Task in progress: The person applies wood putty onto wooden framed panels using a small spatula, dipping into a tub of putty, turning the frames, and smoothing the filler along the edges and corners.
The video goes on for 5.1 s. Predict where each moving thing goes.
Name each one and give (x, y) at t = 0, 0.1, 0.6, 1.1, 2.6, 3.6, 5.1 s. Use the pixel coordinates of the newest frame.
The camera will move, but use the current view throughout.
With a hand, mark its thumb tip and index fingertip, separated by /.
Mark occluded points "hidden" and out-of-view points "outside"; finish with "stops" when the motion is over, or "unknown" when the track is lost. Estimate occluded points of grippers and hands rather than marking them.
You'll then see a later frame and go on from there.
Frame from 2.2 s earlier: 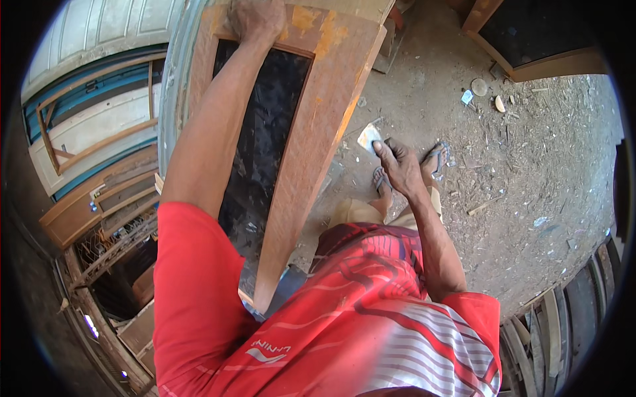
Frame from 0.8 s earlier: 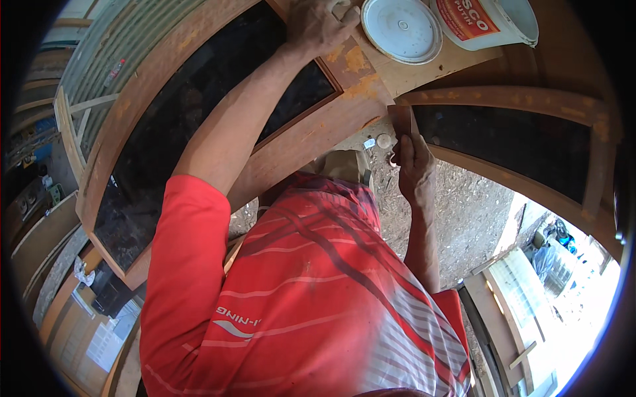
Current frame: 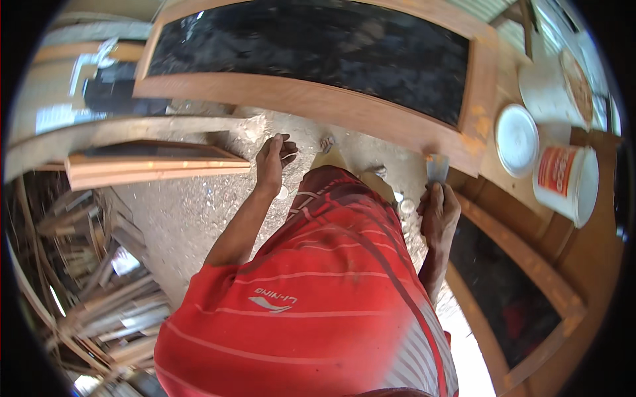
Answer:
wooden framed panel with dark glass: (313, 48) (313, 48) (313, 48) (313, 48) (287, 40) (307, 28) (332, 2)
putty knife with wooden handle: (435, 179) (430, 176) (357, 152) (318, 138) (426, 158) (493, 221) (525, 94)
left hand: (275, 133)/(287, 136) (257, 126)/(271, 127) (232, 91)/(250, 90) (263, 153)/(275, 156) (233, 91)/(237, 69) (131, 49)/(148, 16) (147, 12)/outside
right hand: (438, 183)/(427, 191) (432, 180)/(421, 192) (356, 157)/(352, 160) (317, 145)/(318, 149) (425, 160)/(425, 147) (491, 258)/(502, 207) (515, 142)/(549, 107)

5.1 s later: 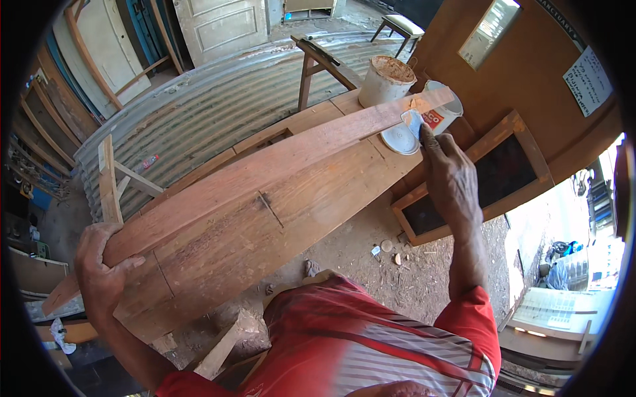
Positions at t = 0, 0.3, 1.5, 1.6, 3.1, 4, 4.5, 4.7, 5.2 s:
wooden framed panel with dark glass: (260, 174) (254, 167) (192, 192) (177, 204) (67, 284) (231, 134) (303, 115) (294, 133) (247, 218)
putty knife with wooden handle: (419, 131) (440, 110) hidden hidden (338, 46) (431, 74) (439, 115) (440, 124) hidden
left hand: (135, 265)/(114, 231) (132, 255)/(113, 219) (146, 209)/(118, 172) (144, 210)/(114, 177) (73, 269)/(54, 273) (91, 184)/(79, 180) (72, 259)/(70, 251) (98, 334)/(85, 302) (149, 361)/(122, 334)
right hand: (432, 147)/(428, 125) (443, 129)/(438, 109) (477, 114)/(473, 91) (469, 110)/(466, 87) (350, 78)/(353, 55) (417, 83)/(409, 76) (442, 109)/(431, 109) (439, 142)/(433, 136) (429, 160)/(423, 158)

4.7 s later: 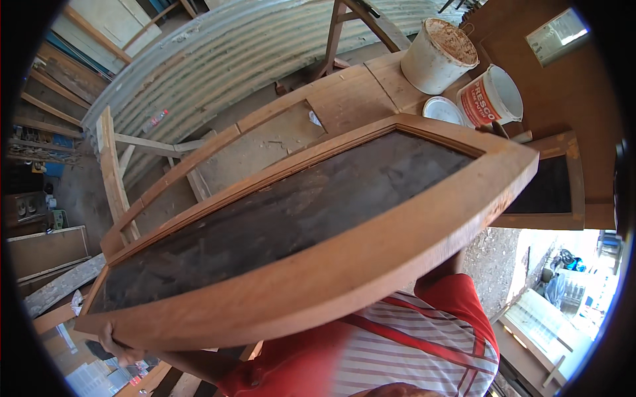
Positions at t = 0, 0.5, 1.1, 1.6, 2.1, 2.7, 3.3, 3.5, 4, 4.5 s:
wooden framed panel with dark glass: (293, 213) (263, 255) (220, 241) (201, 204) (216, 162) (154, 214) (163, 238) (178, 257) (193, 257) (238, 228)
putty knife with wooden handle: (497, 129) hidden hidden hidden hidden hidden hidden hidden (429, 21) (384, 47)
left hand: (120, 353)/(103, 321) (166, 373)/(140, 352) (142, 365)/(123, 324) (85, 302)/(79, 273) (64, 308)/(57, 294) (65, 282)/(69, 268) (69, 290)/(78, 278) (76, 300)/(92, 300) (100, 307)/(116, 313) (119, 308)/(128, 313)
right hand: (491, 154)/(485, 139) (473, 165)/(466, 155) (455, 137)/(449, 132) (440, 108)/(436, 104) (436, 83)/(434, 82) (459, 49)/(461, 54) (467, 37)/(469, 45) (451, 34)/(455, 44) (419, 28)/(427, 40) (372, 46)/(388, 66)

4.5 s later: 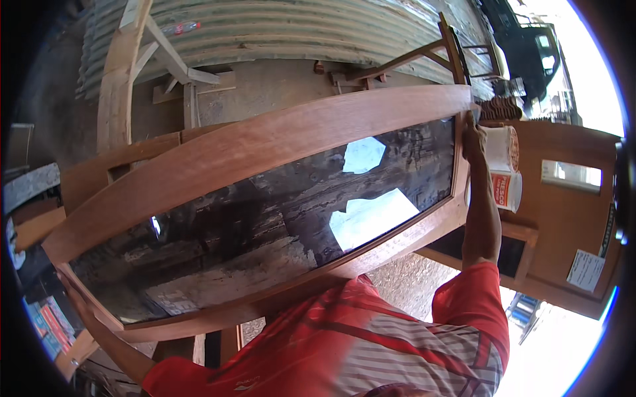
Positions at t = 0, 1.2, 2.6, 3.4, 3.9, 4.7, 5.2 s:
wooden framed panel with dark glass: (278, 218) (292, 215) (359, 206) stops
putty knife with wooden handle: (473, 117) (452, 131) (456, 237) (445, 228) (458, 217) (424, 191) (409, 187)
left hand: (56, 270)/(64, 275) (52, 253)/(56, 257) (429, 244)/(440, 216) (424, 247)/(431, 216) (434, 236)/(440, 212) (420, 212)/(417, 202) (408, 203)/(403, 197)
right hand: (468, 112)/(462, 129) (448, 128)/(447, 141) (460, 241)/(449, 237) (446, 236)/(450, 227) (458, 231)/(455, 223) (486, 173)/(485, 168) (481, 166)/(479, 163)

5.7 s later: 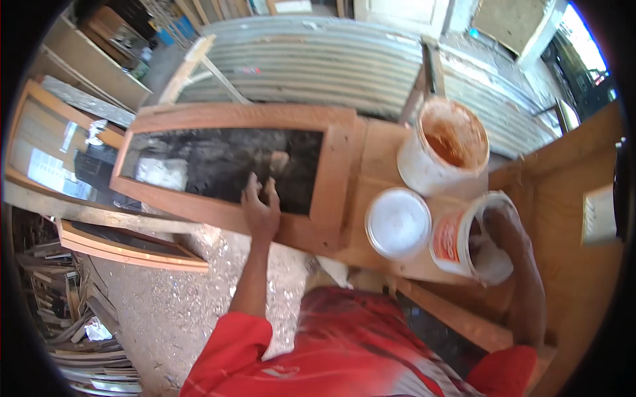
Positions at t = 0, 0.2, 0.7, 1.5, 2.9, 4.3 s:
putty knife with wooden handle: (272, 173) (267, 177) (267, 177) (267, 177) (267, 177) (314, 230)
left hand: (272, 189)/(256, 176) (275, 193)/(253, 174) (319, 249)/(317, 228) (322, 249)/(322, 230) (321, 250)/(325, 237) (297, 272)/(301, 261)
right hand: (488, 221)/(489, 218) (501, 214)/(498, 208) (334, 243)/(335, 237) (334, 243)/(335, 236) (337, 247)/(334, 239) (293, 246)/(301, 245)

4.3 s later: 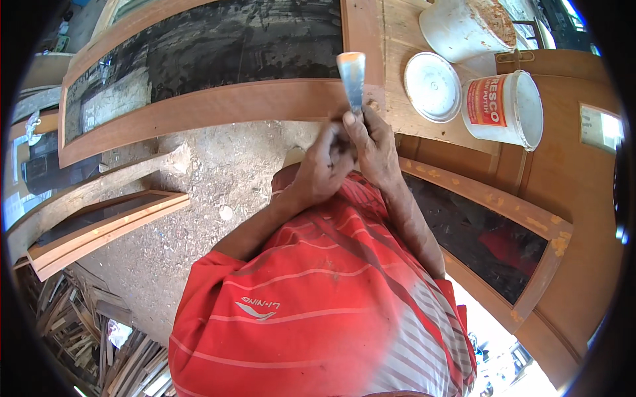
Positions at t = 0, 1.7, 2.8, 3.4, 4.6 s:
wooden framed panel with dark glass: (199, 52) (195, 56) (208, 52) (215, 49) (215, 49)
putty knife with wooden handle: (355, 99) (369, 133) (386, 152) (395, 137) (392, 24)
left hand: (353, 150)/(352, 136) (241, 83)/(243, 74) (256, 94)/(255, 80) (358, 137)/(367, 102) (370, 16)/outside
right hand: (346, 117)/(345, 118) (367, 160)/(366, 154) (388, 164)/(392, 153) (398, 144)/(399, 136) (396, 22)/(394, 18)

